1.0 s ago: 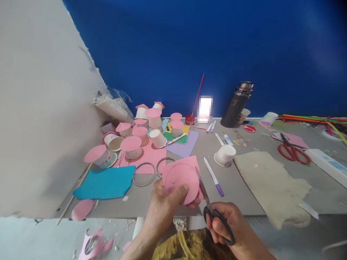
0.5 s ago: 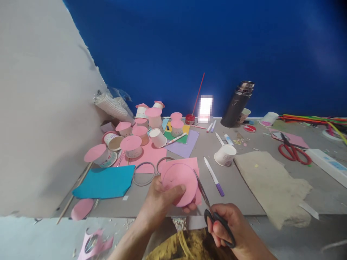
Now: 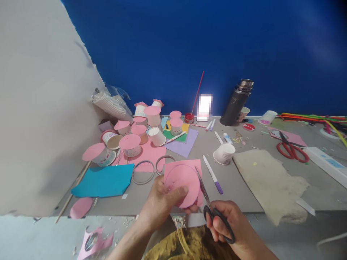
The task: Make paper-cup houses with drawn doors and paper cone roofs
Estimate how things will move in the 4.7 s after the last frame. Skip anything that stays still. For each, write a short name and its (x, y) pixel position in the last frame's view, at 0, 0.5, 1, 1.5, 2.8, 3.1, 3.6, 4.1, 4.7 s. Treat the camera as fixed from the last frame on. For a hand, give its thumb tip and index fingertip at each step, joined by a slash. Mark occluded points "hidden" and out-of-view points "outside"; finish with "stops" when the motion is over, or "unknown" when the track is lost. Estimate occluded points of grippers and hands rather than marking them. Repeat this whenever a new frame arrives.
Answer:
pink paper circle: (182, 184) (182, 185) (181, 186) (182, 188) (179, 190) (179, 193) (178, 196) (177, 198) (177, 201)
black-handled scissors: (209, 204) (209, 206) (209, 205) (209, 207) (208, 210) (207, 212) (209, 213) (208, 215) (209, 217)
left hand: (195, 189)/(197, 198) (191, 190)/(195, 201) (191, 190)/(196, 201) (191, 193)/(193, 204) (182, 200)/(182, 211) (181, 204)/(183, 213) (180, 208)/(183, 216) (177, 210)/(186, 210) (178, 214)/(178, 219)
right hand: (213, 221)/(208, 229) (213, 223)/(209, 231) (214, 223)/(210, 229) (214, 225)/(210, 230) (211, 228)/(212, 235) (212, 230)/(211, 237) (209, 234)/(213, 238) (211, 236)/(213, 243) (211, 238)/(215, 244)

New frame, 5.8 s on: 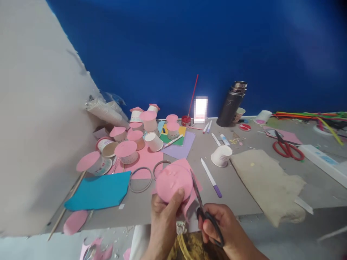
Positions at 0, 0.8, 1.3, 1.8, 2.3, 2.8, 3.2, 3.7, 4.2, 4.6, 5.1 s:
pink paper circle: (174, 183) (179, 187) (179, 187) (181, 187) (182, 188) (182, 188) (180, 188) (176, 189) (173, 189) (177, 192) (178, 194)
black-handled scissors: (201, 207) (206, 208) (207, 208) (209, 211) (209, 211) (209, 209) (208, 209) (208, 210) (206, 211) (207, 211) (209, 214)
left hand: (183, 191)/(180, 205) (188, 193)/(185, 213) (187, 194)/(184, 213) (189, 195)/(186, 216) (190, 195)/(188, 218) (191, 195)/(190, 218) (189, 195)/(187, 216) (183, 195)/(179, 207) (179, 194)/(176, 211) (182, 200)/(178, 212) (184, 204)/(176, 221)
right hand: (203, 224)/(201, 231) (210, 226)/(204, 233) (210, 226)/(205, 233) (212, 227)/(205, 234) (212, 227)/(206, 234) (211, 225)/(207, 233) (212, 226)/(209, 234) (211, 229)/(210, 235) (211, 231)/(210, 235) (211, 231)/(209, 234) (214, 236)/(213, 238)

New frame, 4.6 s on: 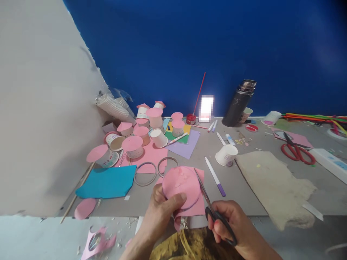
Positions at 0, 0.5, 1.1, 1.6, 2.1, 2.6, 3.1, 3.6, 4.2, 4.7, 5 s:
pink paper circle: (181, 187) (183, 189) (181, 187) (182, 189) (181, 193) (178, 193) (175, 188) (195, 203) (222, 259) outside outside
black-handled scissors: (210, 207) (213, 211) (212, 210) (213, 211) (213, 213) (210, 212) (211, 200) (229, 193) (250, 224) (234, 225) (233, 225)
curved pink paper offcut: hidden hidden hidden hidden hidden (180, 222) (170, 223) hidden hidden hidden hidden
left hand: (186, 195)/(182, 206) (188, 199)/(180, 214) (185, 198)/(179, 208) (185, 200)/(176, 217) (184, 205)/(177, 223) (180, 204)/(169, 214) (175, 200)/(174, 202) (200, 218)/(194, 231) (227, 249)/(217, 241) (218, 247)/(218, 239) (209, 259)/(209, 242)
right hand: (214, 226)/(212, 230) (217, 231)/(215, 234) (215, 228)/(216, 233) (218, 230)/(215, 235) (216, 232)/(216, 236) (213, 232)/(215, 237) (209, 211)/(207, 220) (213, 218)/(212, 203) (235, 256)/(238, 241) (254, 236)/(249, 230) (254, 235)/(255, 236)

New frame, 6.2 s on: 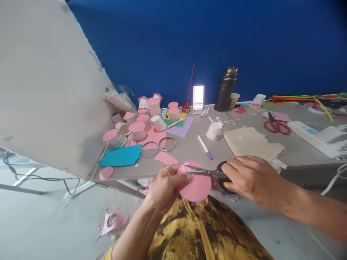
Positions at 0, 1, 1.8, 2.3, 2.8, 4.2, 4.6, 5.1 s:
pink paper circle: (195, 182) (192, 179) (185, 168) (181, 160) (181, 153) (184, 152) (182, 148) (181, 146)
black-handled scissors: (211, 173) (210, 170) (203, 166) (194, 146) (195, 141) (197, 135) stops
left hand: (195, 177)/(197, 175) (193, 173)/(194, 172) (185, 164)/(187, 164) (179, 155)/(181, 158) (178, 144)/(179, 154) (178, 143)/(180, 148) (178, 142)/(181, 146) (180, 144)/(182, 145)
right hand: (226, 174)/(232, 179) (224, 170)/(228, 178) (214, 170)/(217, 168) (189, 160)/(193, 157) (186, 151)/(190, 151) (187, 147)/(189, 146) stops

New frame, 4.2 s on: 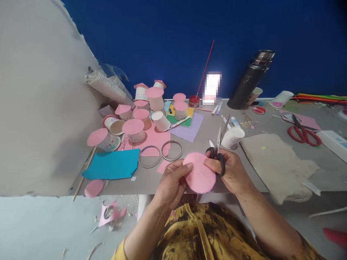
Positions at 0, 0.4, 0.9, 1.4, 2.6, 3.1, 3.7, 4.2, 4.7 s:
pink paper circle: (200, 173) (197, 168) (195, 163) (178, 154) (178, 157) (178, 157) (182, 156) (186, 163) (188, 163)
black-handled scissors: (217, 149) (217, 152) (215, 152) (209, 170) (197, 162) (194, 164) (182, 165) stops
left hand: (194, 163)/(193, 166) (194, 163)/(196, 164) (196, 164)/(195, 161) (177, 154)/(177, 155) (170, 160)/(174, 161) (171, 158)/(168, 159) (175, 161)/(173, 162) (183, 158)/(181, 166) (184, 158)/(182, 166)
right hand: (203, 165)/(205, 161) (202, 164)/(205, 164) (200, 163)/(205, 163) (209, 178)/(199, 179) (205, 170)/(203, 159) (209, 167)/(207, 166) (198, 159)/(193, 154) (192, 159)/(196, 167) (192, 159)/(199, 168)

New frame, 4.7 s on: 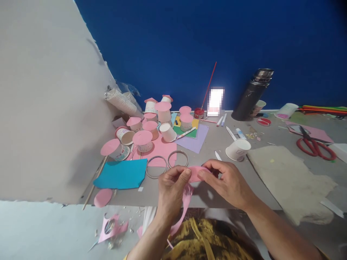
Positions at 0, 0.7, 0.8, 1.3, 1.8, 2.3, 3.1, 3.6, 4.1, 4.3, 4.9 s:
pink paper circle: (195, 174) (198, 172) (198, 172) (193, 166) (192, 166) (194, 168) (196, 171) (193, 175) (175, 163) (175, 163) (175, 159)
black-handled scissors: (189, 176) (189, 176) (189, 176) (189, 176) (189, 176) (189, 176) (189, 176) (207, 174) (222, 178) (209, 183) (207, 191)
left hand: (191, 169)/(190, 177) (190, 167)/(190, 174) (189, 166)/(189, 173) (185, 164)/(186, 170) (185, 162)/(184, 171) (184, 165)/(185, 172) (191, 170)/(189, 174) (175, 178)/(185, 177) (173, 165)/(169, 165) (172, 163)/(168, 162) (169, 157)/(167, 152)
right hand: (199, 170)/(206, 180) (194, 176)/(203, 183) (193, 177)/(202, 183) (190, 174)/(189, 177) (192, 176)/(192, 180) (193, 179)/(193, 182) (223, 169)/(219, 172) (216, 176)/(206, 175) (219, 186)/(214, 186) (216, 202)/(205, 199) (199, 208)/(200, 210)

